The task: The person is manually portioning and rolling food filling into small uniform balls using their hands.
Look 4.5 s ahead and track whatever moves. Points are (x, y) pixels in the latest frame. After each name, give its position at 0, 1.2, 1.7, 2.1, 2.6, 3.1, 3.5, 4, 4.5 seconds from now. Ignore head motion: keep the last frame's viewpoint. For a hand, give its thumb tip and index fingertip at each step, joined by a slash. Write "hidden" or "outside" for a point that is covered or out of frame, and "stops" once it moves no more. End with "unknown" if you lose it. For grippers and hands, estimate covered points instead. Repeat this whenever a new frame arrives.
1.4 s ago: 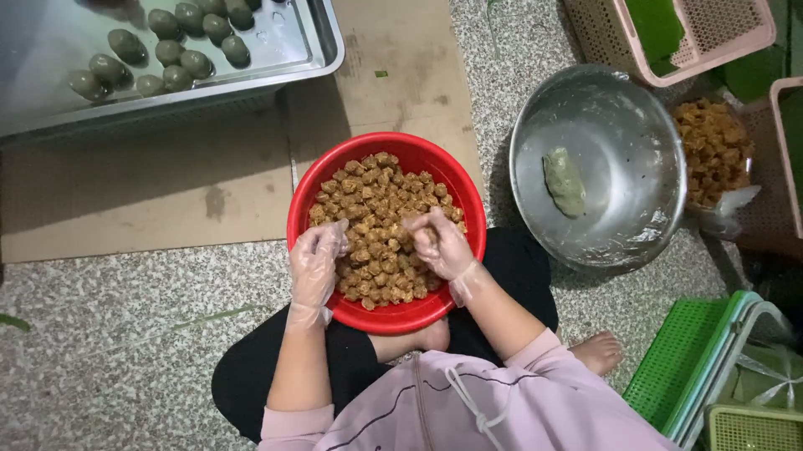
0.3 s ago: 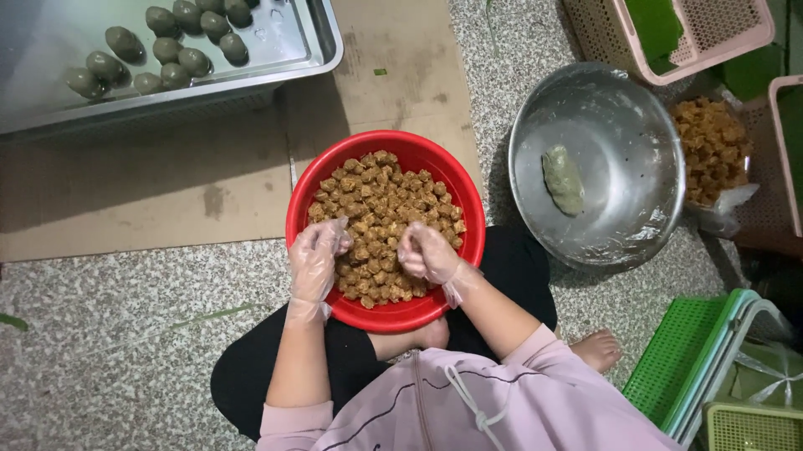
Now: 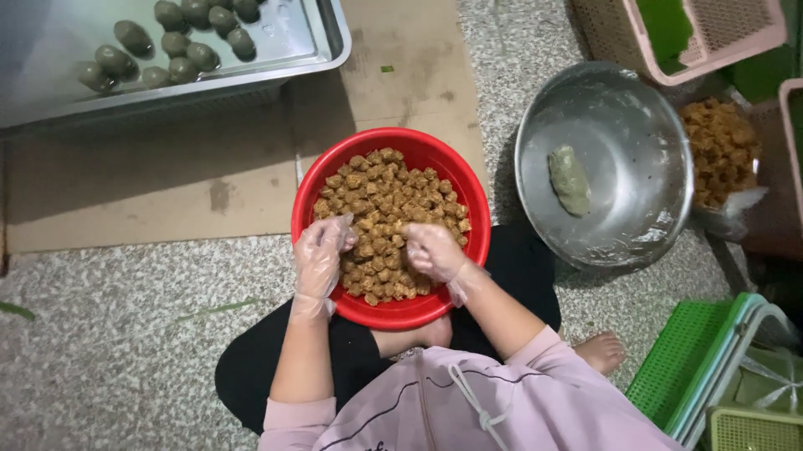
brown filling ball: hidden hidden (430, 186) (445, 212) (438, 206) (443, 221) (444, 211) (432, 219) (420, 219)
right hand: (412, 228)/(406, 231) (404, 181)/(415, 172) (423, 176)/(422, 163) (464, 173)/(455, 214) (444, 198)/(427, 190) (458, 183)/(456, 222) (459, 183)/(444, 203) (434, 192)/(427, 214) (420, 213)/(407, 198)

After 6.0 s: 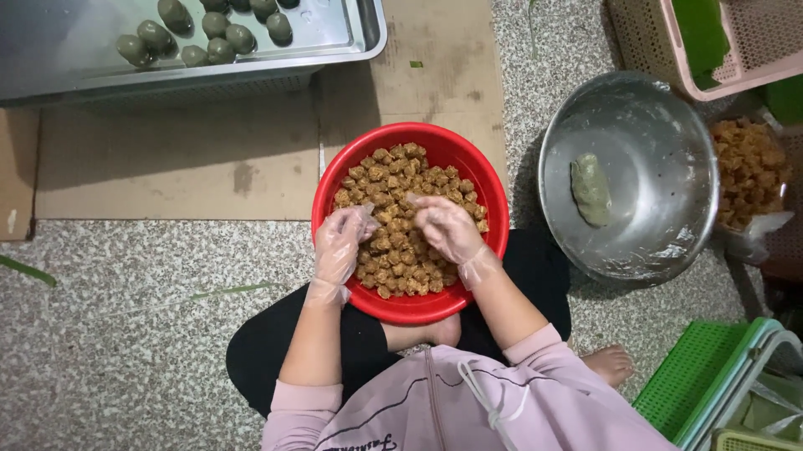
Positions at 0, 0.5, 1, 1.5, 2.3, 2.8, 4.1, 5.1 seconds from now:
right hand: (430, 209)/(420, 195) (425, 213)/(424, 208) (436, 196)/(425, 205) (429, 206)/(419, 214) (423, 213)/(420, 215) (422, 216)/(412, 210) (436, 181)/(435, 167) (430, 180)/(428, 178)

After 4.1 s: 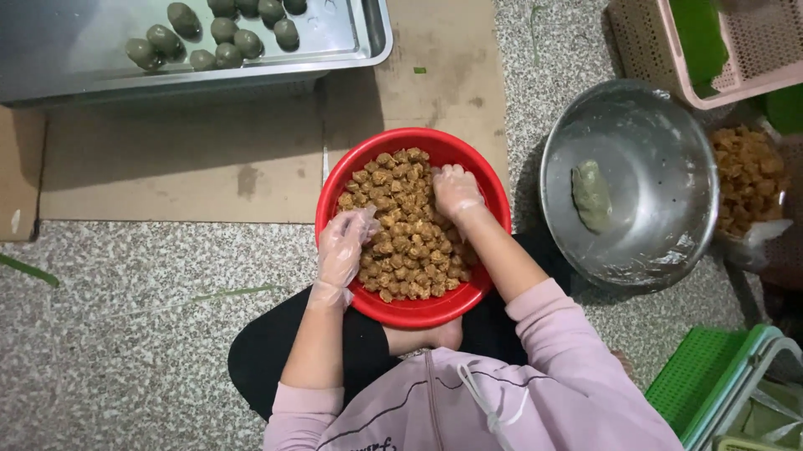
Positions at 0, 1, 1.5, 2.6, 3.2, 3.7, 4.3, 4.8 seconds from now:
brown filling ball: hidden hidden hidden hidden (623, 318) (590, 318) (543, 229) (471, 225)
left hand: (363, 212)/(368, 216) (369, 210)/(371, 214) (370, 209)/(374, 213) (465, 195)/(466, 192) (583, 246)/(576, 252) (586, 257)/(575, 260) (462, 196)/(464, 192) (362, 219)/(367, 221)
right hand: (441, 188)/(440, 175) (435, 187)/(433, 186) (436, 188)/(433, 182) (520, 218)/(533, 203) (637, 309)/(651, 290) (619, 300)/(611, 315) (566, 210)/(543, 228) (481, 204)/(475, 210)

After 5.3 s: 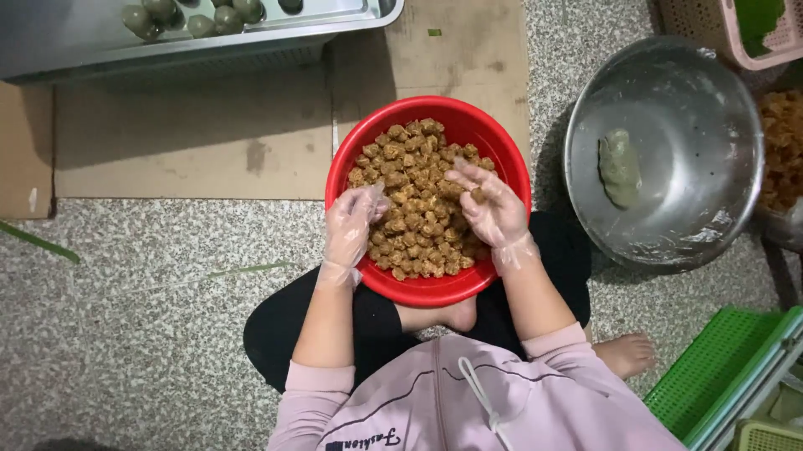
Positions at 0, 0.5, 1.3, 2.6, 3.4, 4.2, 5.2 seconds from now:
brown filling ball: hidden hidden (459, 152) (465, 194) (476, 202) (496, 200) hidden
right hand: (486, 185)/(469, 164) (473, 190)/(458, 208) (462, 155)/(442, 138) (470, 185)/(451, 154) (505, 163)/(489, 204) (505, 167)/(505, 204) (432, 138)/(437, 143)

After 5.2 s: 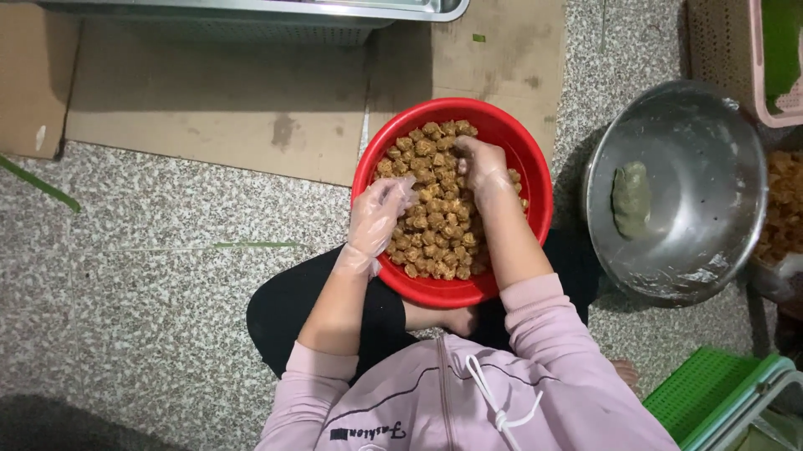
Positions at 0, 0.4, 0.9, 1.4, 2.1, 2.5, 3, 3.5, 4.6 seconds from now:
brown filling ball: (460, 158) (472, 163) (477, 204) (489, 203) (490, 191) (483, 207) (487, 209) (480, 191) hidden
right hand: (458, 140)/(462, 145) (471, 151)/(479, 142) (497, 161)/(490, 202) (513, 170)/(492, 204) (518, 165)/(478, 169) (505, 167)/(493, 208) (508, 170)/(496, 211) (493, 182)/(469, 166) (457, 147)/(470, 134)

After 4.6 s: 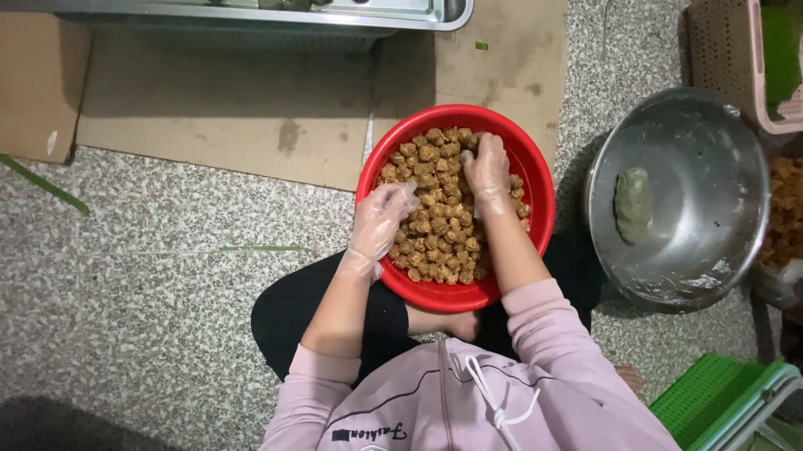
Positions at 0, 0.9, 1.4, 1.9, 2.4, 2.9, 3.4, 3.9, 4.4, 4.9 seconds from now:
brown filling ball: (474, 147) (490, 219) (500, 199) (499, 211) (504, 214) (502, 196) (506, 209) (502, 212) (494, 199) (503, 217)
right hand: (461, 154)/(474, 141) (518, 182)/(503, 224) (515, 186)/(498, 166) (525, 175)/(508, 212) (541, 181)/(517, 220) (511, 178)/(498, 155) (539, 171)/(519, 210) (533, 177)/(509, 215) (506, 194)/(490, 173) (524, 181)/(514, 220)

